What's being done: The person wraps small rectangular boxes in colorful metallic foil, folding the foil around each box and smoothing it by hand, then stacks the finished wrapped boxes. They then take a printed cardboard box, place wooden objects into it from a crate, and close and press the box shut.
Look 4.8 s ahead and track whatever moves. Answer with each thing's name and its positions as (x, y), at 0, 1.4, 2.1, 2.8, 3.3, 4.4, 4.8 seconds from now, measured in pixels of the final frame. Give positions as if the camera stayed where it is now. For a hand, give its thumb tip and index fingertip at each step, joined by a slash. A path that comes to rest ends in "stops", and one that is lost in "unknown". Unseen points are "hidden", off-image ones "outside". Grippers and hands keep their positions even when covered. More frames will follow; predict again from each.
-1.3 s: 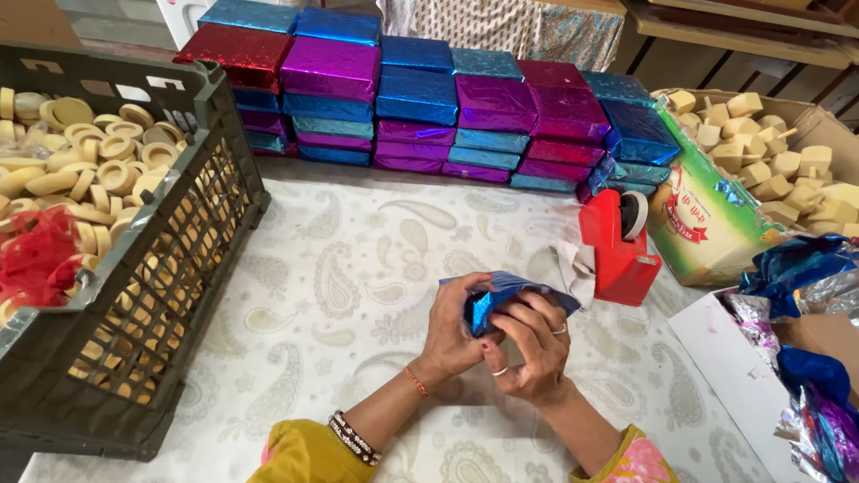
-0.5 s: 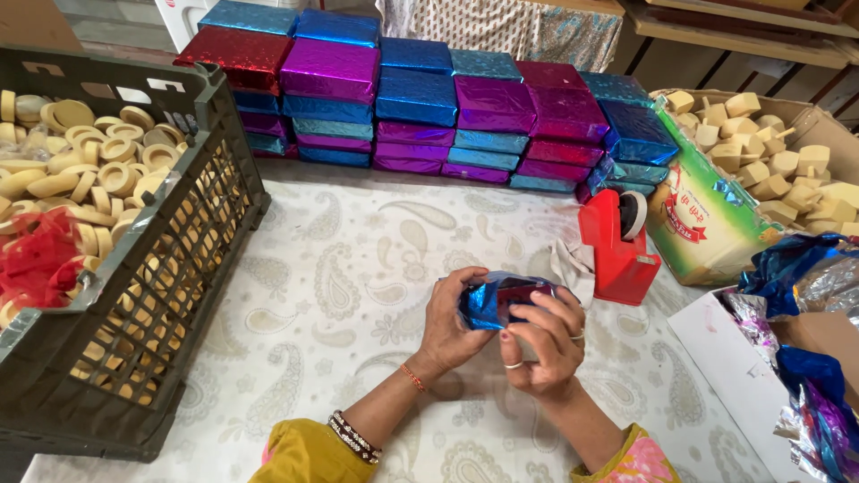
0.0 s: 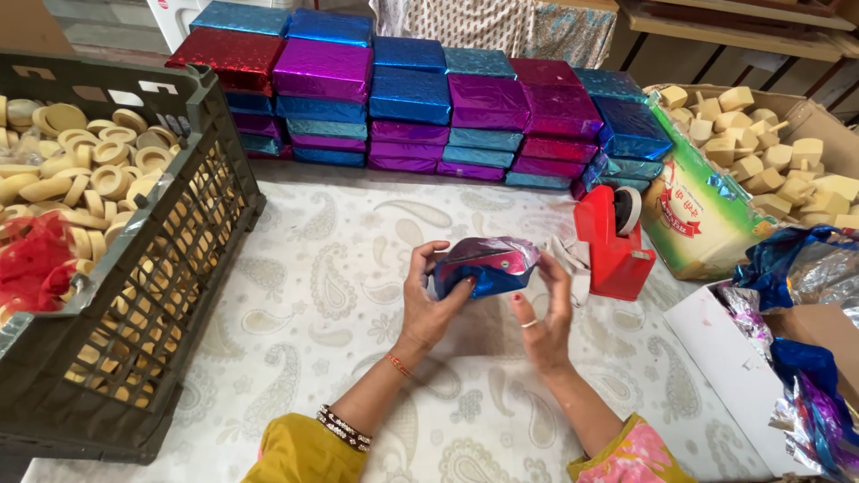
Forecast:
small box wrapped in blue metallic foil: (485, 272) (496, 291) stops
left hand: (471, 280)/(447, 245) (477, 287)/(460, 251) (474, 285)/(442, 274) (470, 288)/(439, 274) (476, 292)/(465, 290) (478, 298)/(481, 283) (479, 293)/(452, 249)
right hand: (515, 295)/(543, 254) (501, 305)/(519, 266) (504, 298)/(515, 266) (500, 290)/(505, 274) (501, 293)/(506, 274) (503, 292)/(511, 270) (502, 290)/(510, 267)

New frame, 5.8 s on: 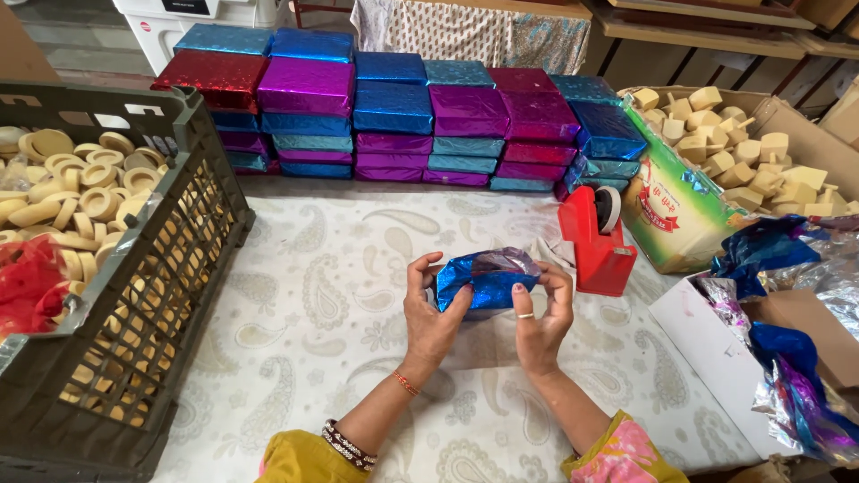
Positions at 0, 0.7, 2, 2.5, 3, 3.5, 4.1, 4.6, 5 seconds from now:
left hand: (468, 289)/(440, 254) (471, 294)/(445, 260) (470, 294)/(472, 276) (460, 296)/(471, 280) (459, 296)/(468, 281) (463, 297)/(468, 283) (462, 294)/(467, 281) (462, 295)/(467, 279) (458, 300)/(474, 295)
right hand: (517, 288)/(534, 277) (493, 295)/(500, 288) (496, 294)/(504, 276) (502, 302)/(501, 279) (505, 303)/(503, 284) (479, 310)/(490, 281) (529, 291)/(520, 274) (506, 292)/(511, 280) (507, 297)/(506, 300)

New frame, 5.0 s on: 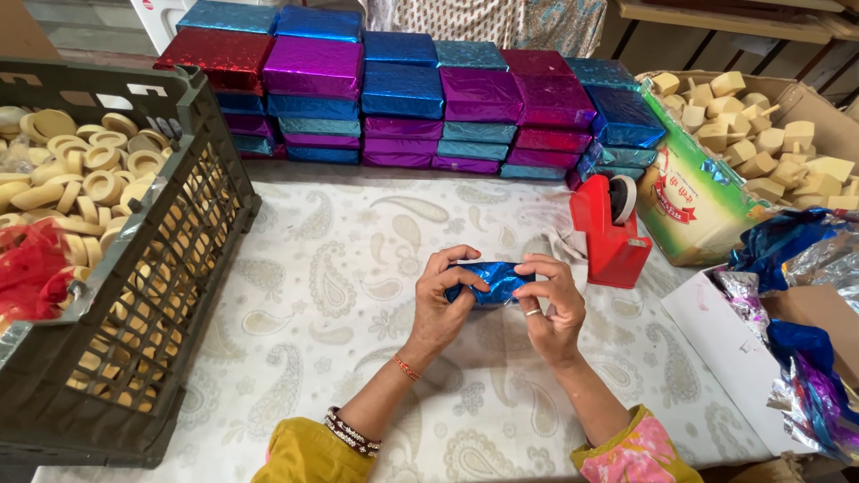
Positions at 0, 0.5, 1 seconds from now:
right hand: (519, 290)/(518, 293) (503, 298)/(511, 274) (491, 299)/(500, 277)

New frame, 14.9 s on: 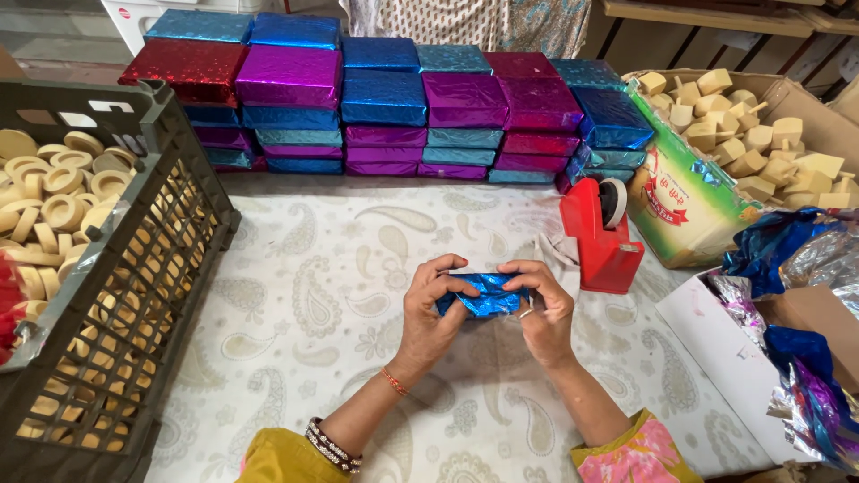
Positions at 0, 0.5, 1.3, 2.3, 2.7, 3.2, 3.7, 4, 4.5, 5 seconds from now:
left hand: (464, 301)/(473, 292) (460, 302)/(469, 296) (460, 298)/(466, 283) (460, 303)/(460, 294) (458, 301)/(453, 290) (461, 300)/(455, 289) (458, 300)/(459, 284) (458, 299)/(461, 282) (464, 304)/(464, 297) (464, 302)/(463, 293)
right hand: (505, 297)/(506, 289) (511, 313)/(500, 298) (485, 321)/(492, 286) (495, 315)/(496, 305) (480, 309)/(492, 287) (499, 298)/(498, 291) (504, 310)/(496, 292) (500, 299)/(498, 295) (507, 296)/(513, 292) (508, 314)/(503, 292)

